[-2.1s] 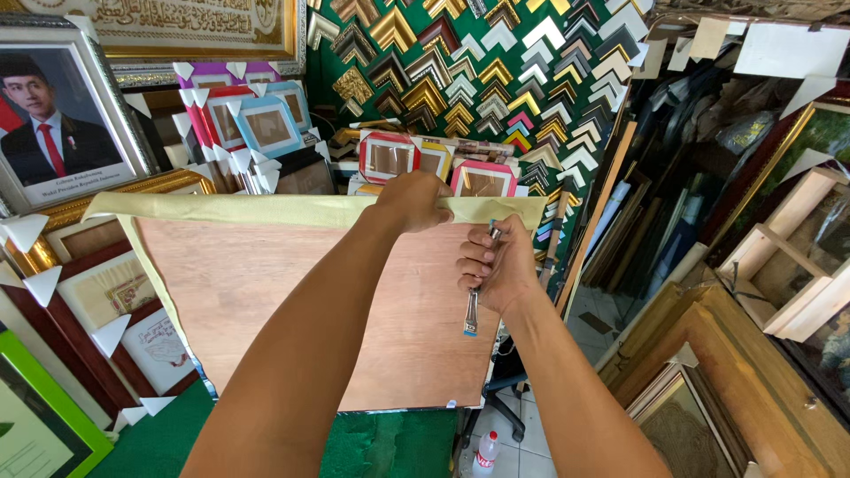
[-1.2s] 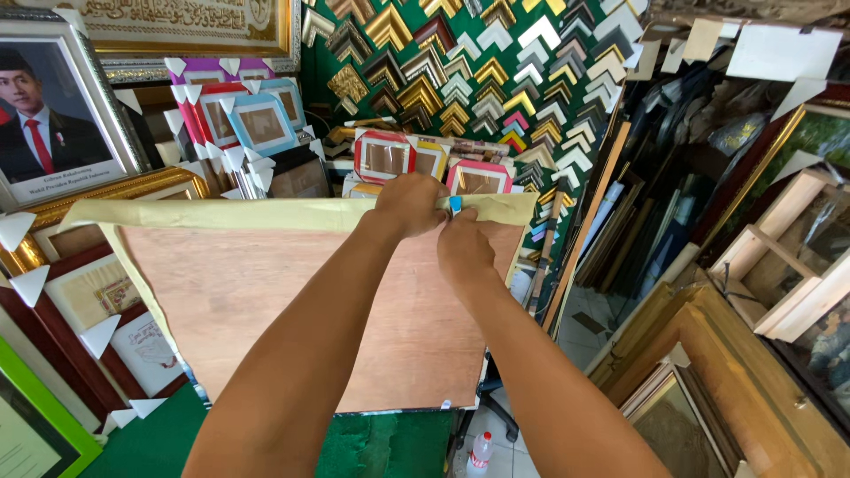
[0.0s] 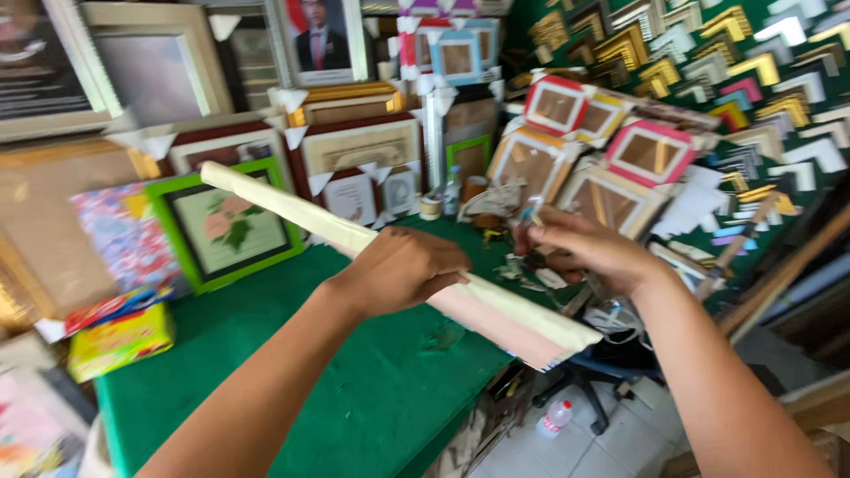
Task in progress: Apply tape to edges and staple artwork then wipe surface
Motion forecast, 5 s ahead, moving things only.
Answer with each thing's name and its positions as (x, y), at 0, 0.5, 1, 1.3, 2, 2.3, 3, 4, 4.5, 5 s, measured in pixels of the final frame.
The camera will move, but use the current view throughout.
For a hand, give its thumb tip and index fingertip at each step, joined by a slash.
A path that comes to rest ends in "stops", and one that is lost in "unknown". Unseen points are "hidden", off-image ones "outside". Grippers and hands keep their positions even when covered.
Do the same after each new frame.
wave print fabric on plywood board: (425, 285) (304, 416) (298, 402) (296, 401) (355, 392) (356, 395) (359, 390) (323, 334) (423, 264) (437, 243)
blue and silver stapler: (534, 223) (328, 431) outside (360, 462) (388, 396) (366, 412) (403, 422) (278, 384) (487, 176) (456, 164)
left hand: (461, 278)/(449, 278) outside outside outside outside outside outside (222, 343)/(279, 335) (368, 157)/(380, 181) (401, 137)/(410, 166)
right hand: (525, 230)/(518, 226) (296, 445)/(308, 431) outside/(292, 475) (378, 464)/(353, 441) (398, 403)/(387, 392) (376, 413)/(360, 401) (406, 418)/(387, 415) (247, 406)/(280, 365) (482, 182)/(481, 173) (445, 167)/(430, 129)

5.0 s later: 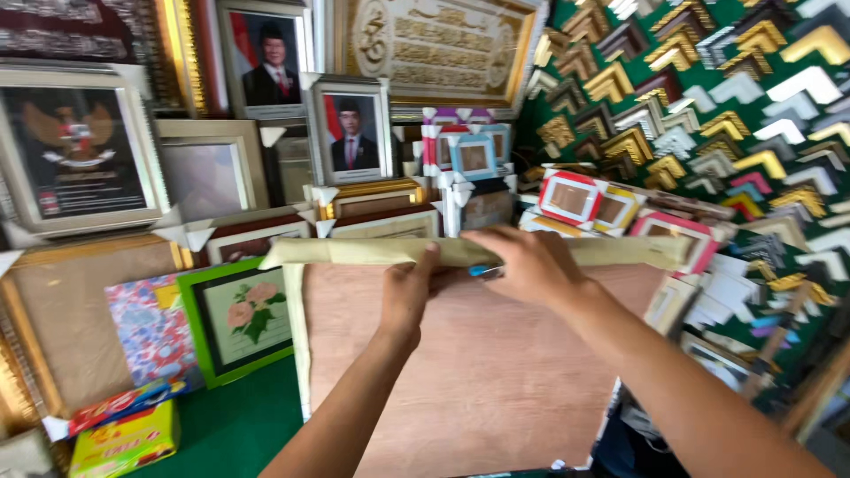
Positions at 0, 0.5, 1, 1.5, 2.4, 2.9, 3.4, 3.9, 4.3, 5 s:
wave print fabric on plywood board: (471, 352) (463, 356) (462, 345) (456, 337) (455, 354) (453, 351) (439, 351) (435, 363) stops
blue and silver stapler: (489, 271) (474, 242) (476, 231) (480, 223) (454, 277) (471, 334) (479, 296) (481, 298) (479, 257) (471, 257)
left hand: (435, 244)/(442, 270) (409, 283)/(430, 216) (424, 235)/(429, 225) (421, 228)/(429, 219) (459, 222)/(443, 214) (455, 250)/(448, 239) (451, 250)/(450, 236) (456, 253)/(455, 240) (455, 259)/(452, 244) (452, 265)/(449, 250)
right hand: (478, 274)/(463, 238) (461, 239)/(456, 230) (453, 230)/(451, 221) (446, 217)/(449, 215) (444, 262)/(440, 263) (458, 317)/(465, 295) (486, 246)/(467, 251) (486, 240)/(482, 261) (469, 258)/(481, 262) (456, 272)/(474, 263)

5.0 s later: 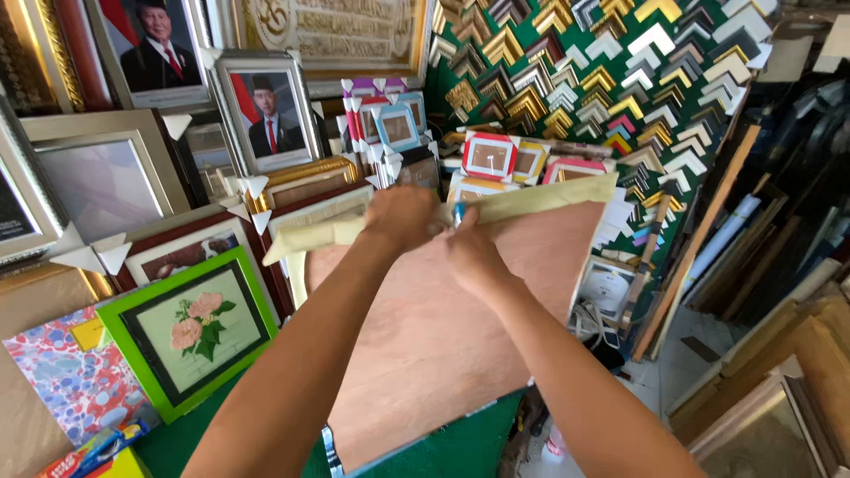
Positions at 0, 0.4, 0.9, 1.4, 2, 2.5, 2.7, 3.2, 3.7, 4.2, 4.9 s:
wave print fabric on plywood board: (441, 325) (449, 317) (452, 306) (443, 307) (436, 311) (432, 313) (442, 311) (448, 310) (436, 397) outside outside
blue and silver stapler: (458, 216) (485, 235) (473, 238) (487, 249) (472, 218) (463, 205) (476, 220) (504, 205) (512, 416) outside outside
left hand: (442, 227)/(432, 214) (476, 191)/(456, 207) (464, 192)/(446, 206) (452, 208)/(444, 197) (452, 208)/(443, 200) (452, 214)/(447, 199) (454, 213)/(446, 200) (353, 259)/(346, 239) outside/(358, 467) outside outside
right hand: (449, 232)/(459, 222) (482, 234)/(482, 217) (472, 221)/(466, 216) (475, 212)/(473, 215) (465, 212)/(472, 215) (458, 215)/(468, 218) (468, 220)/(472, 212) (495, 214)/(490, 194) (510, 410)/(511, 410) outside outside

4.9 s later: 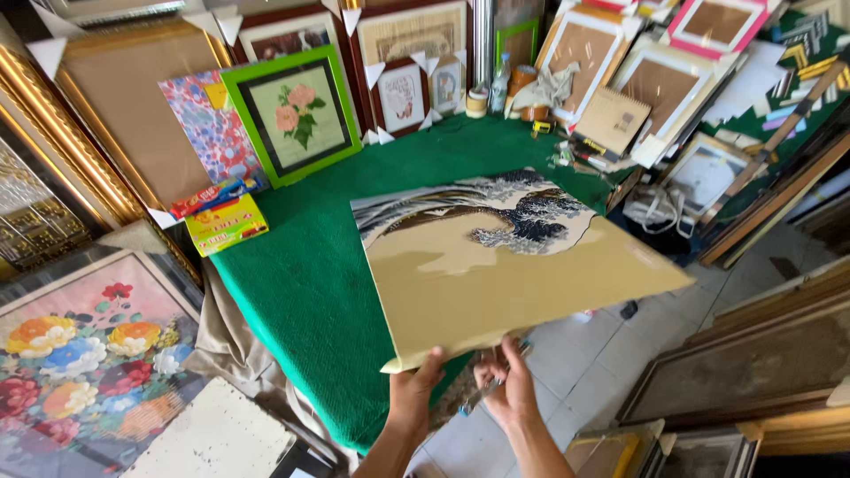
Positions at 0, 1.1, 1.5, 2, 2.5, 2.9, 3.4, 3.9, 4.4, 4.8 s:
wave print fabric on plywood board: (498, 259) (454, 66) (446, 60) (442, 52) (445, 63) (445, 63) (444, 69) (433, 75) (426, 73) (420, 70)
blue and silver stapler: (494, 382) outside outside outside outside (407, 13) (415, 50) (417, 36) outside (403, 0)
left hand: (438, 351)/(426, 334) outside outside outside outside outside outside outside outside outside
right hand: (506, 337)/(508, 343) outside outside outside outside outside (410, 16)/(413, 24) outside outside/(409, 5) (398, 18)/(412, 22)

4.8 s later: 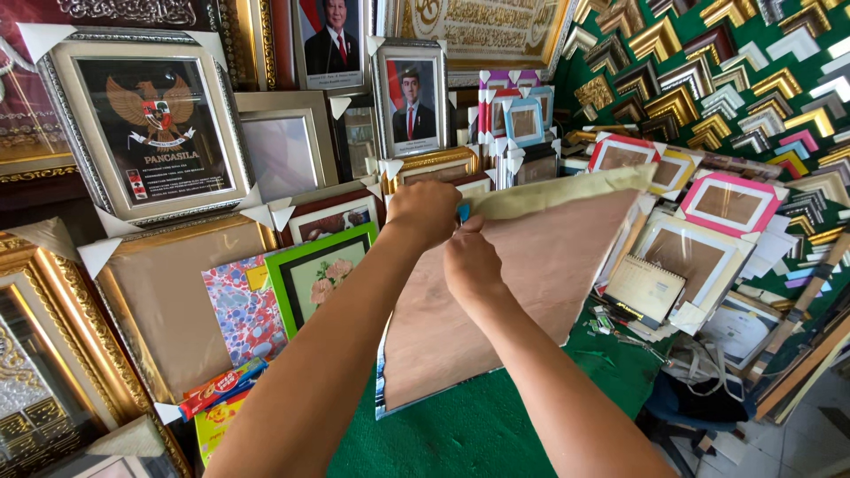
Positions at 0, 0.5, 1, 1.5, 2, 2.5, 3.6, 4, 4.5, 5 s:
wave print fabric on plywood board: (485, 289) (486, 292) (502, 277) (498, 281) (494, 281) (494, 283) (494, 284) (492, 280) (490, 287) (538, 329)
blue and silver stapler: (462, 218) (510, 278) (492, 254) (488, 253) (507, 267) (499, 251) (510, 247) (490, 210) (499, 222) (593, 354)
left hand: (447, 223)/(445, 213) (459, 226)/(449, 210) (499, 166)/(474, 193) (486, 199)/(471, 204) (472, 213)/(465, 205) (472, 210)/(468, 207) (476, 212)/(467, 208) (464, 203)/(460, 208) (466, 207)/(463, 210) (455, 263)/(442, 261)
right hand: (458, 234)/(469, 234) (499, 233)/(500, 238) (489, 198)/(487, 216) (482, 200)/(481, 227) (507, 222)/(499, 230) (492, 220)/(484, 225) (514, 218)/(501, 216) (492, 221)/(496, 221) (489, 226)/(493, 226) (607, 290)/(587, 293)

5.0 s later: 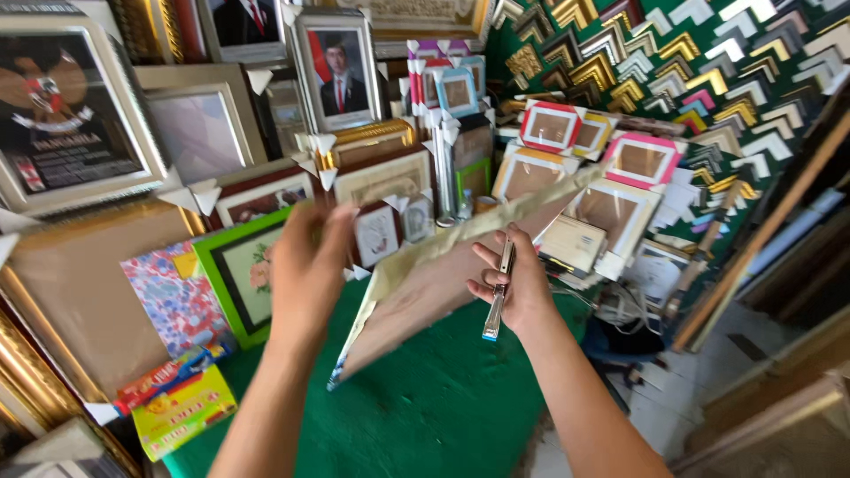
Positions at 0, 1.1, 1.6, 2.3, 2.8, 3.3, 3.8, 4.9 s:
wave print fabric on plywood board: (452, 272) (491, 441) (516, 429) (461, 339) (404, 303) (394, 283) (388, 284) (402, 283)
blue and silver stapler: (499, 288) outside outside (476, 242) (364, 201) (351, 190) (386, 206) (370, 255)
left hand: (349, 209)/(344, 211) outside outside (395, 301)/(400, 277) (322, 232)/(329, 200) (301, 223)/(313, 199) (315, 206)/(326, 205) (308, 217)/(329, 228)
right hand: (504, 229)/(494, 237) outside outside (448, 272)/(453, 235) (377, 195)/(345, 186) (351, 196)/(321, 185) (345, 201)/(332, 192) (345, 228)/(334, 221)

